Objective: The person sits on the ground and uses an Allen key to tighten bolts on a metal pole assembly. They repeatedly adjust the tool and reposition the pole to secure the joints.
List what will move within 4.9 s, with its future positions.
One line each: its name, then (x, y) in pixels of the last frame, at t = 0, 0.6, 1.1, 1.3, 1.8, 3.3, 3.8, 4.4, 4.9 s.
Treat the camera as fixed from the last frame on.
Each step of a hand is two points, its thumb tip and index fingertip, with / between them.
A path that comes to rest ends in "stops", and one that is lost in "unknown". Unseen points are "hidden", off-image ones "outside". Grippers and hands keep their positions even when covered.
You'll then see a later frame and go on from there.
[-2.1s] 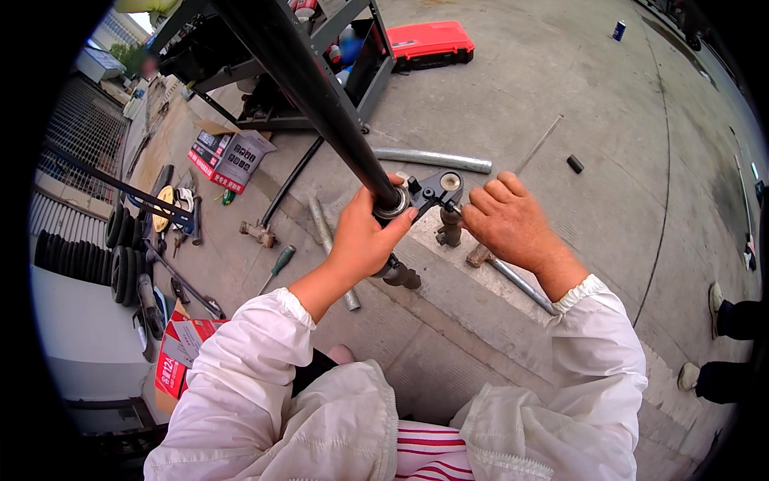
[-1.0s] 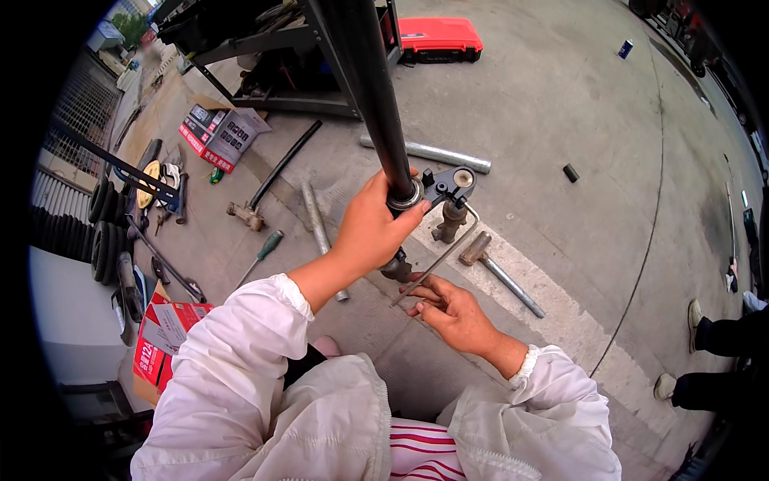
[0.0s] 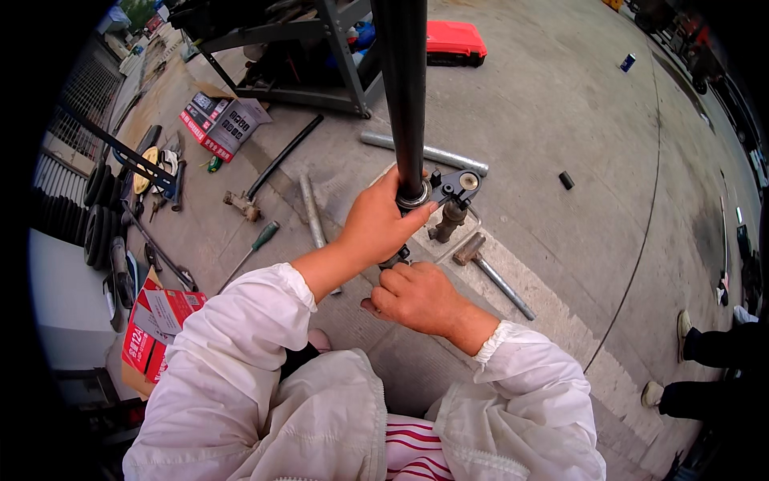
long L-shaped Allen key: (440, 259) (425, 264) (503, 233) (542, 190) (527, 192) (519, 193) (507, 217) (472, 216) (486, 209)
left hand: (430, 206)/(419, 173) (431, 204)/(418, 172) (429, 204)/(417, 170) (430, 206)/(419, 173) (433, 209)/(422, 176) (427, 210)/(420, 178) (431, 223)/(424, 187) (419, 202)/(412, 171) (422, 202)/(412, 173)
right hand: (381, 300)/(389, 298) (377, 288)/(398, 274) (488, 230)/(481, 226) (595, 161)/(551, 174) (580, 153)/(532, 175) (572, 113)/(565, 121) (510, 132)/(526, 139) (491, 158)/(494, 169) (470, 210)/(468, 218)

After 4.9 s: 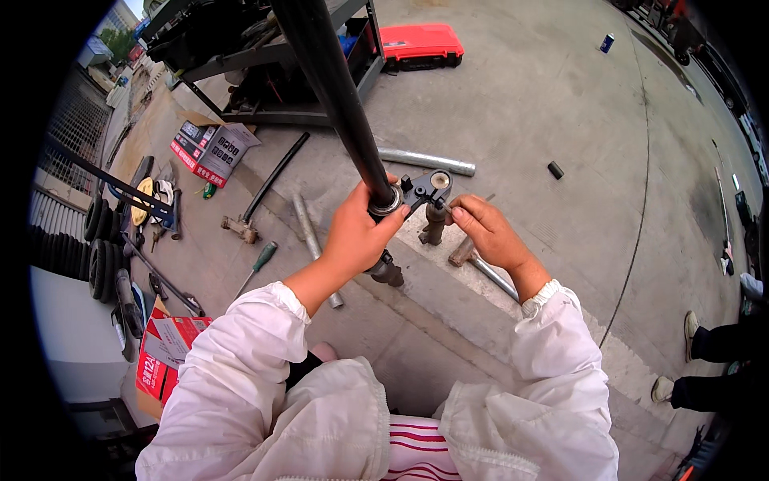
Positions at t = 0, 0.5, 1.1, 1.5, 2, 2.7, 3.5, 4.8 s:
long L-shaped Allen key: (469, 210) (499, 182) (502, 166) (507, 180) (496, 193) (469, 213) (467, 207) (441, 199)
right hand: (453, 213)/(453, 221) (452, 222)/(463, 218) (465, 214)/(469, 214) (455, 222)/(468, 217) (492, 132)/(505, 145) (465, 153)/(470, 143) (451, 211)/(460, 217) (422, 251)/(425, 248)

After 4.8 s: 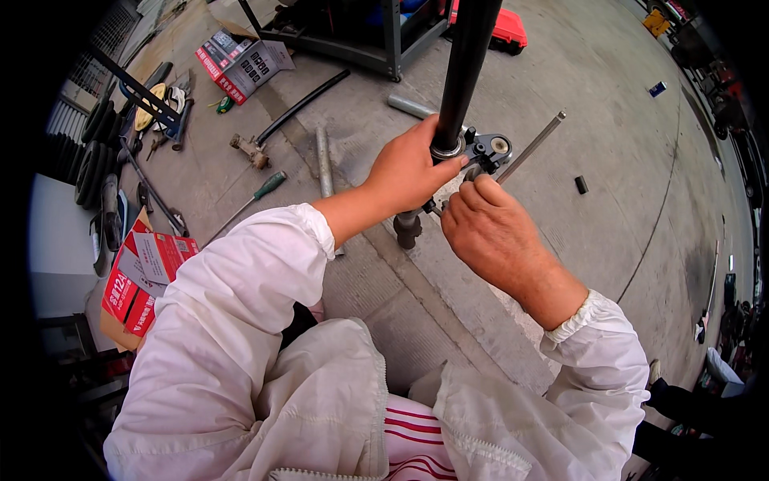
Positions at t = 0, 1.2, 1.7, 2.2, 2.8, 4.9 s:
black front fork assembly with long steering tube: (446, 144) (447, 147) (446, 156) (437, 144) (435, 127) (442, 142)
long L-shaped Allen key: (503, 176) (492, 198) (488, 219) (482, 205) (490, 181) (501, 197)
left hand: (464, 160)/(450, 130) (466, 164)/(455, 132) (460, 173)/(456, 139) (452, 161)/(446, 132) (454, 128)/(450, 121) (459, 145)/(448, 130)
right hand: (468, 222)/(472, 220) (493, 198)/(513, 182) (478, 213)/(513, 194) (462, 214)/(494, 190) (426, 215)/(440, 208) (438, 237)/(454, 234)

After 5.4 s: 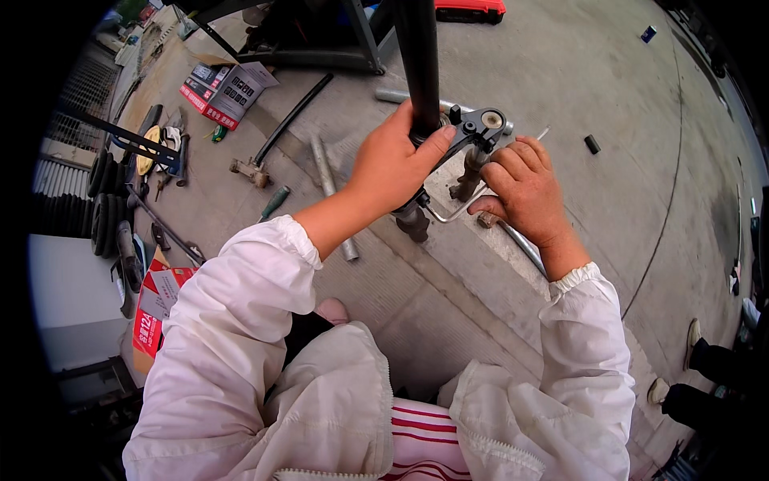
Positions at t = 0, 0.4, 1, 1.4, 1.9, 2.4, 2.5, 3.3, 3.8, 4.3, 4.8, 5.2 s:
black front fork assembly with long steering tube: (427, 127) (425, 127) (419, 117) (410, 114) (421, 117) (435, 127) (439, 130) (431, 153) (394, 142) (404, 147) (411, 152) (404, 149)
long L-shaped Allen key: (482, 190) (474, 199) (464, 195) (453, 198) (467, 195) (472, 200) (472, 203) (491, 219) (521, 207) (509, 214) (510, 208) (489, 234)
left hand: (452, 130)/(436, 115) (447, 137)/(431, 115) (445, 131)/(432, 102) (433, 125)/(421, 102) (444, 127)/(428, 102) (460, 139)/(440, 114) (461, 146)/(442, 117) (492, 61)/(465, 10) outside/(486, 4) outside/(457, 46) outside/(475, 49) outside/(476, 54)
right hand: (466, 207)/(495, 179) (452, 209)/(487, 186) (441, 205)/(477, 186) (429, 201)/(458, 191) (507, 158)/(520, 160) (506, 161)/(496, 157) (507, 164)/(499, 161) (505, 174)/(495, 175) (552, 129)/(534, 148) (552, 154)/(511, 183) (553, 133)/(511, 167) (506, 208)/(483, 211)

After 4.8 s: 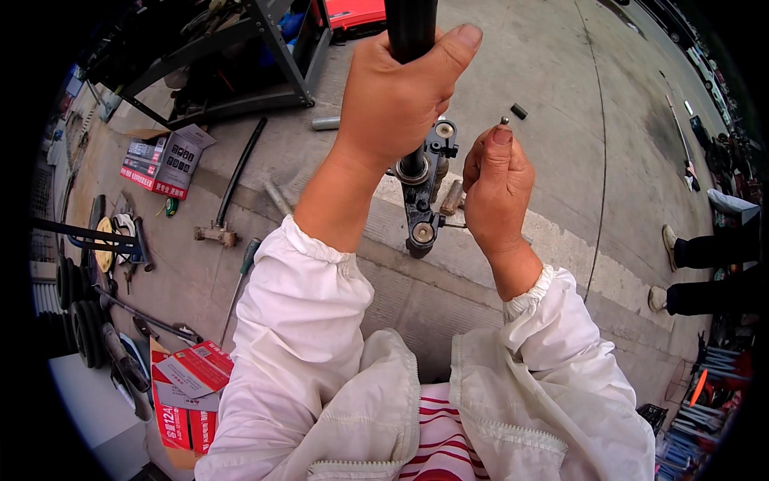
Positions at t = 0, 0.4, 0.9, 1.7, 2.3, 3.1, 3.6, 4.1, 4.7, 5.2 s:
black front fork assembly with long steering tube: (412, 166) (404, 165) (400, 168) (432, 170) (430, 166) (454, 158) (452, 110) (419, 117) (421, 112) (480, 125)
long L-shaped Allen key: (484, 186) (479, 209) (481, 207) (502, 207) (502, 185) (482, 169) (494, 175) (475, 178) (456, 182) (459, 174)
left hand: (469, 31)/(440, 79) (462, 28)/(442, 83) (469, 32)/(429, 85) (508, 67)/(490, 91) (498, 68)/(467, 92) (490, 71)/(451, 90) (493, 98)/(461, 124) (454, 100)/(430, 128) (448, 97)/(427, 120) (473, 83)/(446, 111)
right hand: (500, 123)/(474, 156) (488, 185)/(466, 194) (507, 177)/(471, 189) (491, 86)/(491, 103) (480, 74)/(479, 73) (467, 70)/(464, 70) (476, 57)/(475, 71) (445, 79)/(450, 89) (428, 102)/(431, 107) (436, 81)/(439, 89)

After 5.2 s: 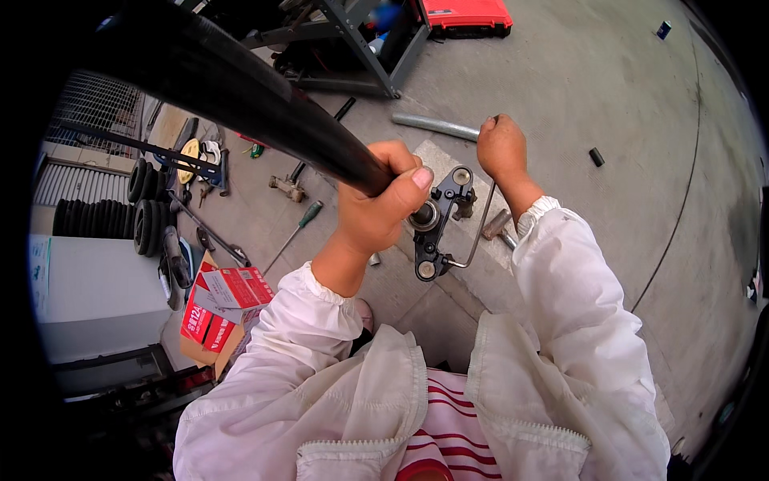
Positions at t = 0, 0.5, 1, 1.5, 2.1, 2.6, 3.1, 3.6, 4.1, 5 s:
black front fork assembly with long steering tube: (422, 213) (417, 249) (390, 234) (383, 237) (382, 257) (374, 239) (394, 247) (397, 250) (389, 245) (406, 196)
long L-shaped Allen key: (485, 213) (487, 223) (505, 230) (475, 234) (467, 248) (500, 229) (495, 242) (493, 242) (483, 249) hidden
left hand: (426, 174)/(399, 194) (442, 162)/(419, 189) (412, 141)/(388, 170) (427, 149)/(405, 172) (451, 169)/(445, 180) (411, 168)/(392, 187) (439, 172)/(417, 189) (457, 166)/(444, 185) (445, 159)/(425, 181) (393, 121)/(383, 146)
right hand: (488, 118)/(492, 125) (501, 183)/(486, 200) (528, 199)/(506, 219) (482, 214)/(464, 231) (495, 119)/(501, 123) (491, 144)/(494, 148) (493, 187)/(490, 197) (493, 205)/(486, 205) (507, 225)/(482, 237) (414, 228)/(422, 235)

